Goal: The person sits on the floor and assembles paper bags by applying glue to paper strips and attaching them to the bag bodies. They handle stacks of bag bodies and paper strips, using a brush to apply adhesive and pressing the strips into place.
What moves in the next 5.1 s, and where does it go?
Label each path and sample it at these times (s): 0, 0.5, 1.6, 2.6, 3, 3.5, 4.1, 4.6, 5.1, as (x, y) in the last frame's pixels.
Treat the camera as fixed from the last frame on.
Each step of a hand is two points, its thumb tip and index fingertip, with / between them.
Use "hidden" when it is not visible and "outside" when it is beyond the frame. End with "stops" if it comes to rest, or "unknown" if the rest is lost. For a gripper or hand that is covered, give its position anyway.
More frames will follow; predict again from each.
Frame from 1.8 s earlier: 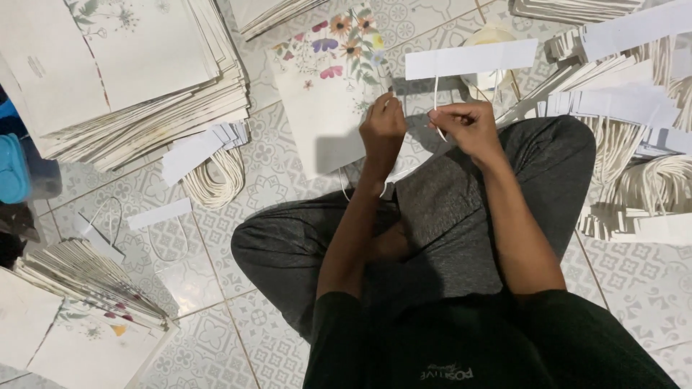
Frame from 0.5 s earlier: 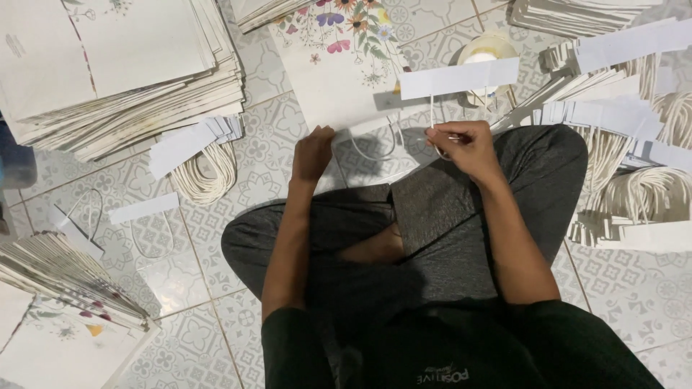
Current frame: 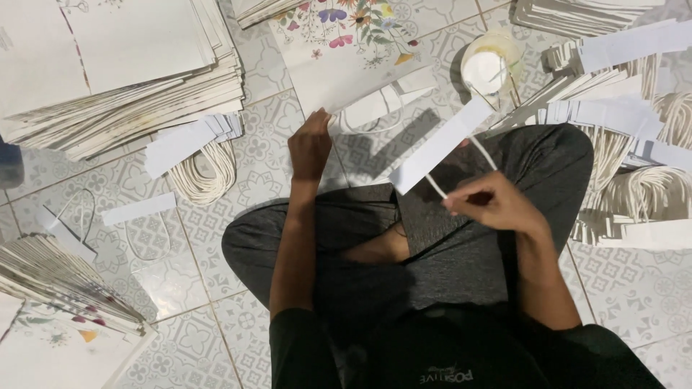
white paper strip with cord handle: (441, 146) (366, 135) (373, 123) (377, 125) (377, 125) (376, 125) (376, 125) (403, 134) (404, 134)
left hand: (329, 115)/(326, 116) (328, 115)/(331, 114) (341, 128)/(338, 127) (343, 129)/(341, 131) (344, 129)/(342, 131) (345, 127)/(342, 131) (346, 128)/(342, 130) (351, 140)/(346, 136) (373, 166)/(377, 149)
right hand: (452, 206)/(443, 204) (378, 177)/(376, 182) (399, 171)/(396, 157) (405, 138)/(408, 137) (410, 138)/(411, 136) (411, 140)/(408, 138) (412, 140)/(409, 138) (419, 130)/(418, 130) (406, 141)/(411, 136)

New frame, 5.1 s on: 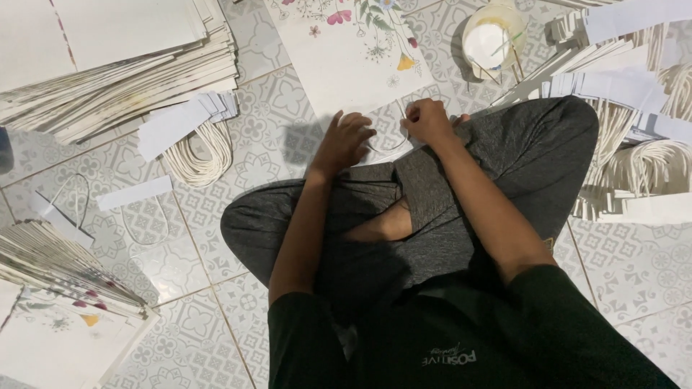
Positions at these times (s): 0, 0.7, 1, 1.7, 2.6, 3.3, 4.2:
white paper strip with cord handle: (401, 115) (399, 117) (399, 116) (376, 143) (376, 143) (376, 143) hidden
left hand: (369, 149)/(373, 132) (384, 155)/(375, 152) (386, 156)/(377, 152) (367, 146)/(349, 107) (375, 156)/(354, 104) (375, 150)/(347, 107) (380, 121)/(360, 97)
right hand: (403, 123)/(408, 117) (404, 122)/(407, 118) (403, 122)/(407, 119) (406, 110)/(409, 91) (384, 106)/(383, 85) (384, 99)/(393, 77) (372, 111)/(368, 90)

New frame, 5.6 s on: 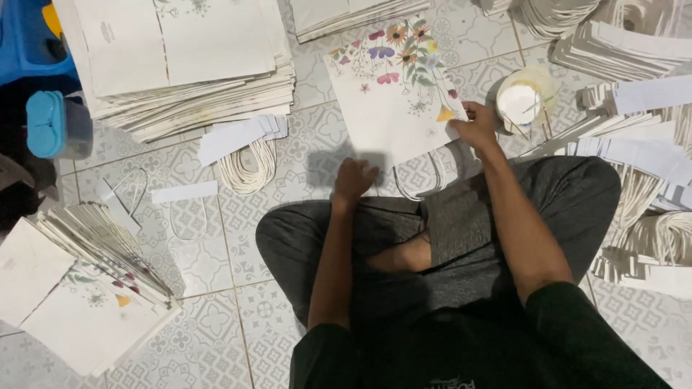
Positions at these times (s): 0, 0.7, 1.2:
white floral paper bag: (394, 95) (379, 136) (390, 137)
white paper strip with cord handle: (416, 184) (473, 108) (472, 94)
left hand: (378, 170)/(366, 166) (339, 177)/(331, 175) (362, 199)/(346, 185)
right hand: (451, 120)/(455, 107) (452, 149)/(458, 135) (462, 163)/(472, 141)

